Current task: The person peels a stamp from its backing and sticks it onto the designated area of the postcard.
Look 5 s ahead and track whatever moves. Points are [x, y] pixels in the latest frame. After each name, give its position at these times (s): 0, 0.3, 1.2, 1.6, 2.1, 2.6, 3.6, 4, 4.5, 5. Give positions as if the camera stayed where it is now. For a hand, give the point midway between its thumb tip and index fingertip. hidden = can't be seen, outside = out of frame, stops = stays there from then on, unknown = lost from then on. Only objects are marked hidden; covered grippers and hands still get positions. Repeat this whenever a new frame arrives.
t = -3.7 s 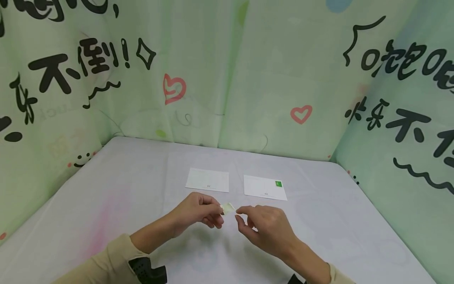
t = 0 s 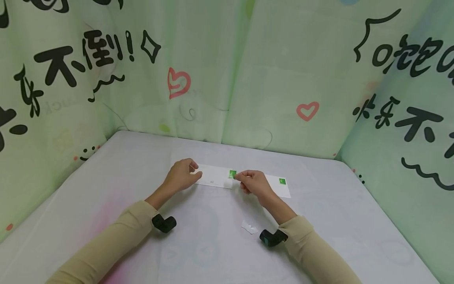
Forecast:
left hand: [206, 171] [206, 171] [205, 174] [205, 176] [204, 178] stops
right hand: [241, 177] [241, 176] [238, 173] [237, 173] [237, 173] [237, 174] [238, 176] [240, 171] [235, 175] [229, 176]

